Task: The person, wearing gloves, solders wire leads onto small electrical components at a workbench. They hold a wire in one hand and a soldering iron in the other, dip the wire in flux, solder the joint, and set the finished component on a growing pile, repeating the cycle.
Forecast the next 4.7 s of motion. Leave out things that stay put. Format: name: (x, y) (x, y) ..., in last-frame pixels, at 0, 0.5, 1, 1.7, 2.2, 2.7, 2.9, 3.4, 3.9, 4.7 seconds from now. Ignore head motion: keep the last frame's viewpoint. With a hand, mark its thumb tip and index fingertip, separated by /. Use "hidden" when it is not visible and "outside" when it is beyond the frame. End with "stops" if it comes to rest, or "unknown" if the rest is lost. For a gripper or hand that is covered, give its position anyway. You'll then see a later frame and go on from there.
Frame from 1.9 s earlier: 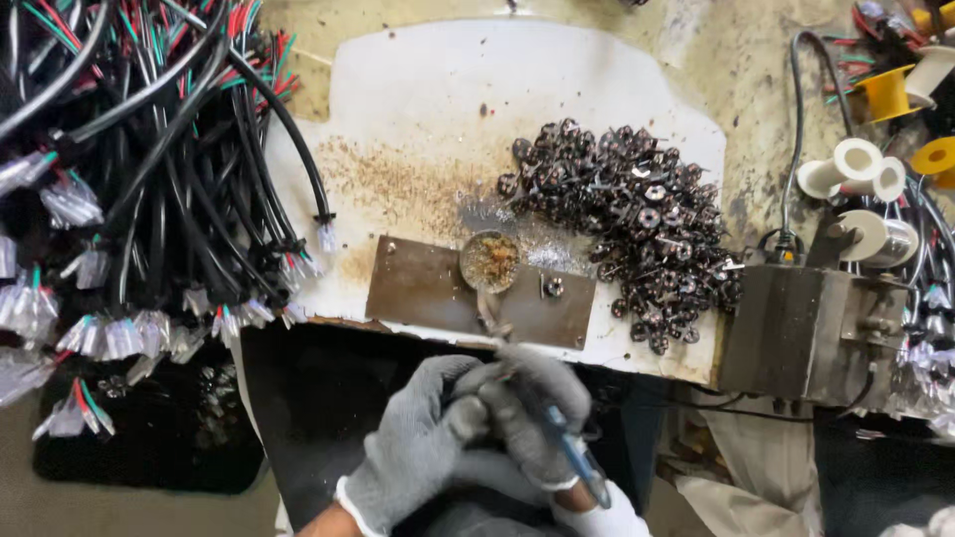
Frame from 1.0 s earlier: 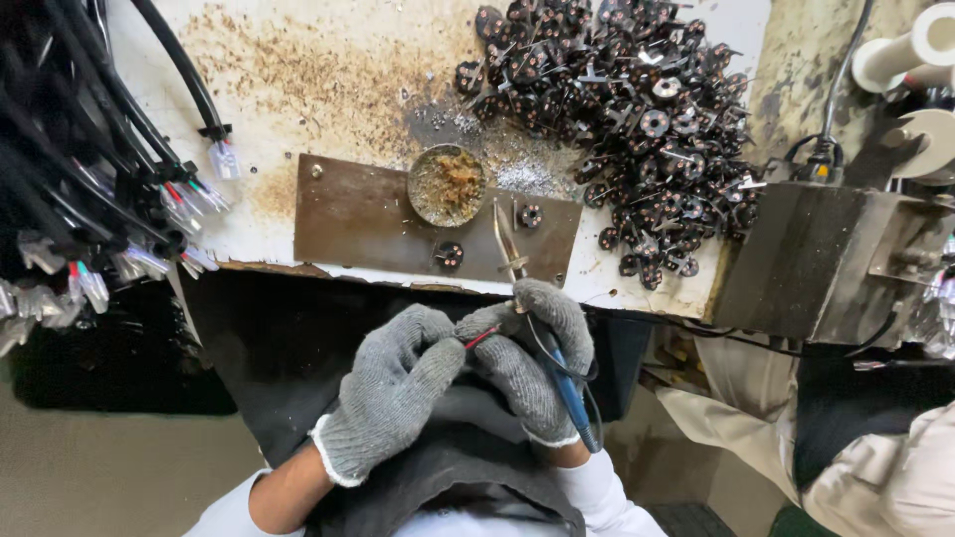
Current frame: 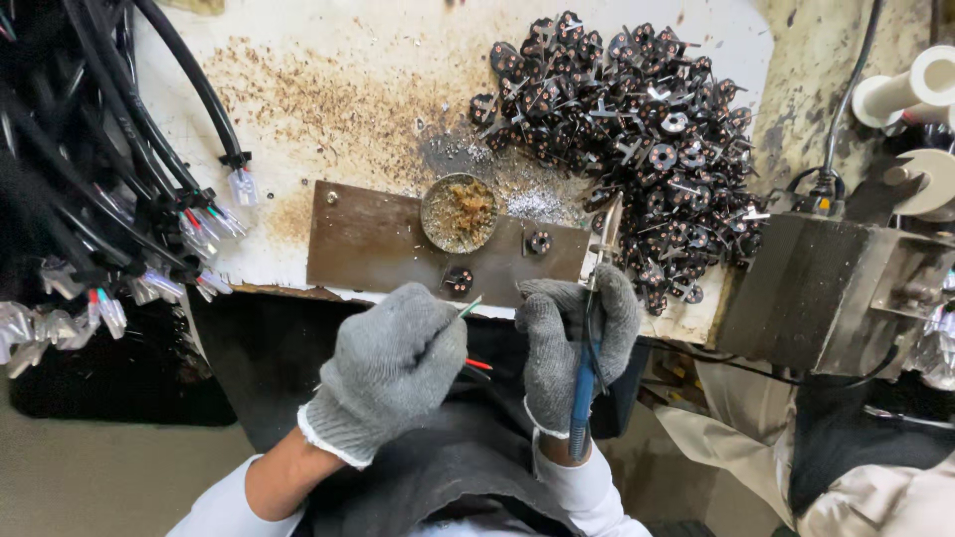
blue-handled soldering iron: (589, 340) (553, 337) (519, 330) (570, 368) (550, 385) (551, 386) (550, 380) (559, 394) (540, 396) (600, 324)
black cable with red and green leads: (421, 352) (437, 308) (412, 275) (413, 329) (420, 330) (423, 329) (423, 327) (429, 327) (429, 325) (427, 315)
left hand: (461, 323)/(452, 325) (466, 263)/(450, 271) (442, 254)/(430, 261) (443, 306)/(439, 298) (447, 306)/(439, 304) (449, 307)/(434, 305) (449, 308)/(435, 306) (451, 317)/(434, 318) (456, 315)/(437, 313) (452, 309)/(436, 307)
right hand: (536, 305)/(599, 274) (507, 299)/(542, 283) (482, 288)/(489, 279) (521, 332)/(531, 315) (511, 362)/(515, 340) (512, 358)/(513, 338) (516, 364)/(518, 336) (515, 371)/(520, 351) (501, 383)/(516, 345) (565, 326)/(558, 313)

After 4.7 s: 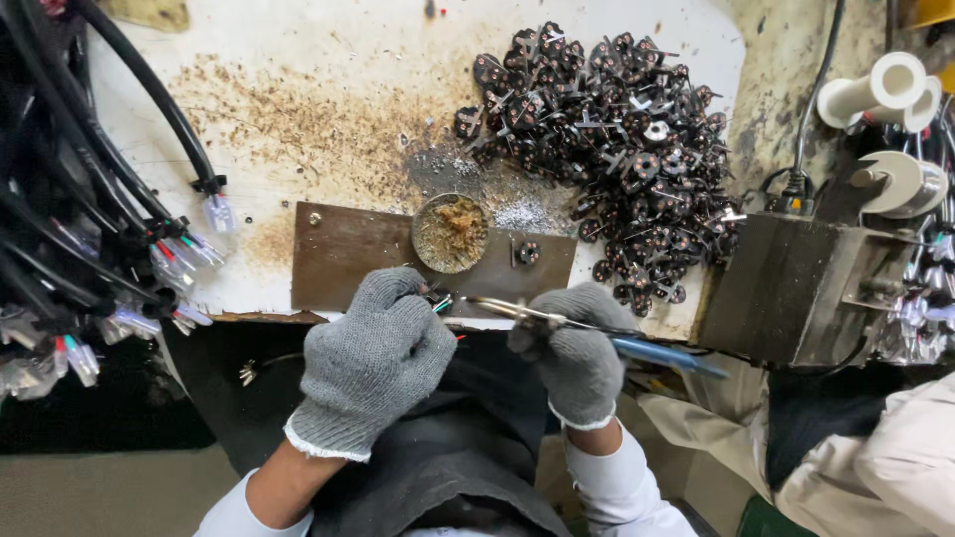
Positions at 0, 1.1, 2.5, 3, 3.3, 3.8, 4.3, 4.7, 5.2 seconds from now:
blue-handled soldering iron: (588, 330) (550, 298) (552, 371) (583, 337) (547, 342) (507, 343) (487, 357) stops
black cable with red and green leads: (416, 331) (343, 335) (448, 370) (429, 332) (421, 292) (380, 349) (393, 301) (387, 304) (377, 306)
small round black component: (437, 298) (370, 292) (470, 333) hidden hidden hidden hidden hidden hidden
small round black component: (525, 252) (516, 244) (511, 268) stops
left hand: (441, 323)/(425, 323) (369, 313)/(358, 309) (474, 383)/(467, 357) (458, 318)/(444, 318) (445, 272)/(421, 277) (413, 335)/(399, 326) (432, 279)/(414, 284) (420, 288)/(404, 289) (409, 276)/(384, 283)
right hand: (555, 334)/(546, 320) (515, 262)/(555, 229) (490, 386)/(538, 334) (548, 311)/(598, 281) (502, 310)/(526, 305) (477, 305)/(478, 291) (443, 325)/(479, 323) (417, 347)/(468, 328) (429, 338)/(462, 316)

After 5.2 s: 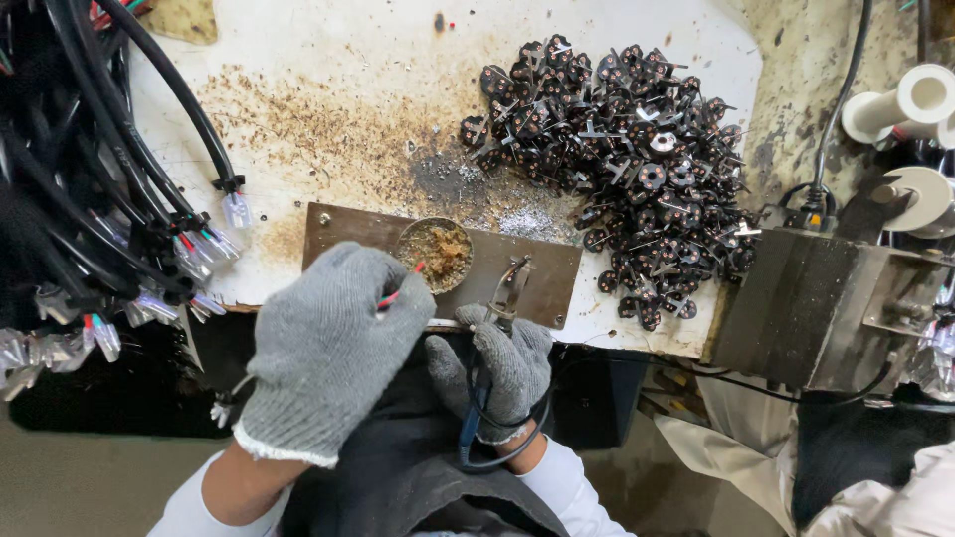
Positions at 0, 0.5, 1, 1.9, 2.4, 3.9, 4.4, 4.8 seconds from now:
blue-handled soldering iron: (485, 362) (487, 360) (486, 363) (494, 355) (492, 350) (556, 390) (539, 395) (534, 398)
black cable with red and green leads: (380, 306) (374, 340) (378, 310) (409, 318) (416, 339) (434, 344) stops
left hand: (412, 278)/(389, 284) (416, 313)/(396, 314) (419, 289)/(402, 297) (425, 312)/(415, 300) (438, 330)/(418, 326) (449, 334)/(428, 335) (447, 329)/(429, 327) (450, 335)/(430, 326)
right hand: (434, 342)/(467, 321) (444, 338)/(465, 318) (446, 340)/(475, 330) (458, 316)/(474, 306) (469, 324)/(475, 315) (515, 374)/(525, 353) (497, 392)/(501, 357) (496, 403)/(502, 361)

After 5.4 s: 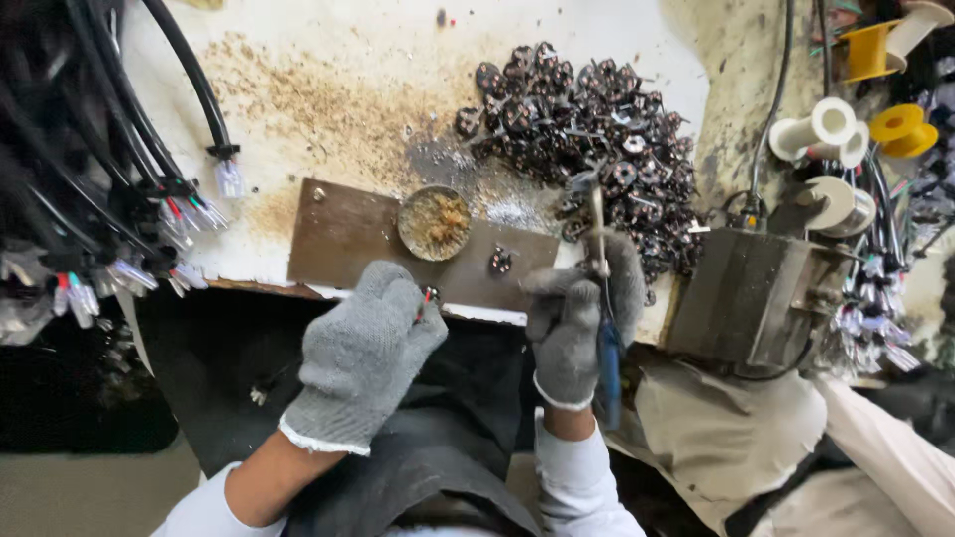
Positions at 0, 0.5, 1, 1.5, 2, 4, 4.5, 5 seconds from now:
blue-handled soldering iron: (606, 306) (514, 316) (593, 292) (635, 331) (539, 337) (516, 323) (509, 364) (508, 379)
black cable with red and green leads: (416, 318) (350, 305) (362, 303) (352, 311) (378, 321) outside hidden hidden
small round black component: (430, 295) (372, 278) (380, 275) (375, 284) (394, 296) outside hidden hidden
small round black component: (500, 261) (465, 275) stops
small round black component: hidden hidden hidden hidden (509, 292) (530, 274) hidden hidden
left hand: (430, 307)/(409, 306) (381, 299)/(351, 293) (385, 293)/(359, 294) (384, 303)/(357, 301) (404, 308)/(380, 306) outside (454, 360)/(445, 336) (443, 395)/(435, 384)
right hand: (576, 290)/(576, 252) (483, 290)/(501, 269) (568, 254)/(587, 232) (609, 294)/(650, 295) (522, 295)/(529, 279) (494, 285)/(517, 270) (484, 365)/(521, 325) (473, 404)/(502, 340)

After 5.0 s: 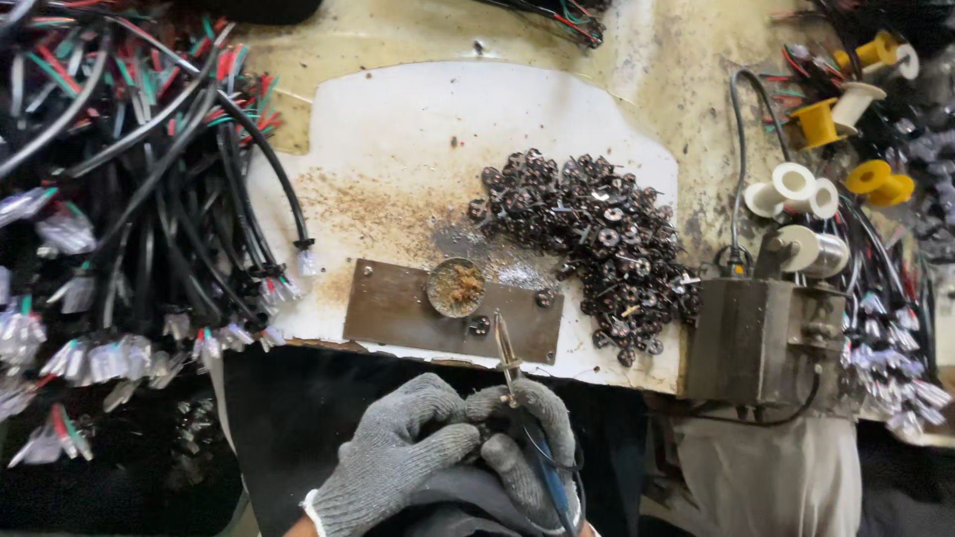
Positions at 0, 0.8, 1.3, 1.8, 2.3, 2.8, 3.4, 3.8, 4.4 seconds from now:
blue-handled soldering iron: (527, 425) (538, 382) (581, 378) (600, 400) (602, 400) (555, 418) (541, 411) (549, 410) (539, 377)
black cable with red and green leads: (251, 131) (251, 131) (264, 221) (444, 420) (455, 423) (451, 435) (443, 449) (451, 434) (423, 341)
left hand: (469, 438)/(463, 431) (404, 280)/(382, 247) (265, 279)/(291, 249) (448, 413)/(448, 416) (480, 429)/(474, 420) (481, 433)/(473, 421) (469, 458)/(479, 438) (479, 434)/(474, 424) (448, 328)/(434, 331)
right hand: (496, 448)/(520, 390) (517, 344)/(522, 328) (548, 357)/(545, 352) (549, 413)/(591, 372) (561, 413)/(597, 372) (498, 435)/(532, 382) (483, 444)/(531, 378) (493, 421)/(546, 380) (500, 356)/(510, 349)

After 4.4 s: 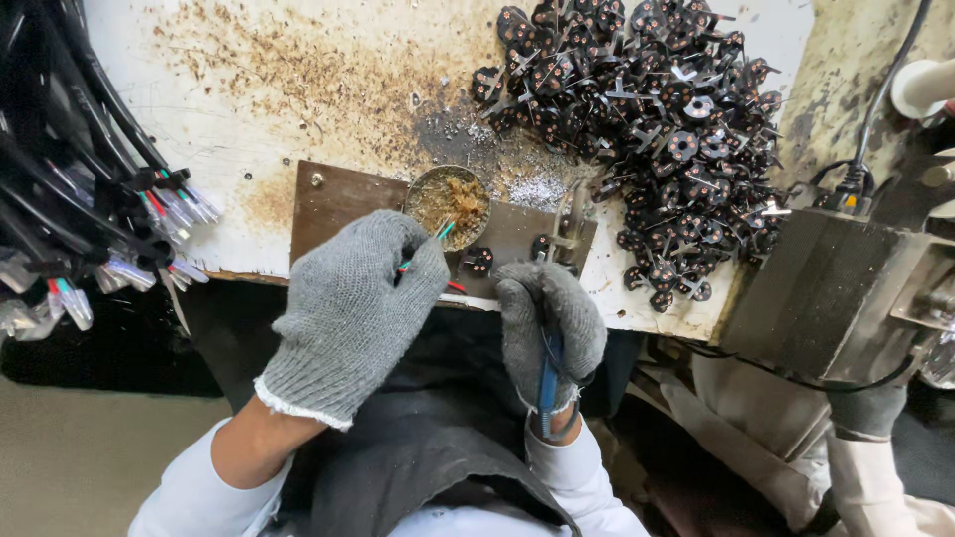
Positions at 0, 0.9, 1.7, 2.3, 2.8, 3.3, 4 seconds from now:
blue-handled soldering iron: (554, 316) (529, 330) (555, 387) (569, 375) (572, 389) (551, 382) (577, 348)
black cable with red and green leads: (403, 273) (393, 311) (404, 328) stops
small round black component: (477, 260) (449, 283) (450, 290) (450, 286) (455, 292) (452, 288) (452, 284)
left hand: (438, 255)/(420, 255) (432, 300)/(416, 290) (445, 332)/(429, 302) (447, 330)/(429, 312) (447, 326)/(432, 307) (448, 317)/(429, 306) (447, 314)/(427, 300)
right hand: (507, 283)/(521, 278) (473, 303)/(495, 278) (514, 354)/(516, 344) (509, 357)/(513, 340) (529, 347)/(531, 340) (498, 399)/(508, 345) (538, 339)/(530, 324)

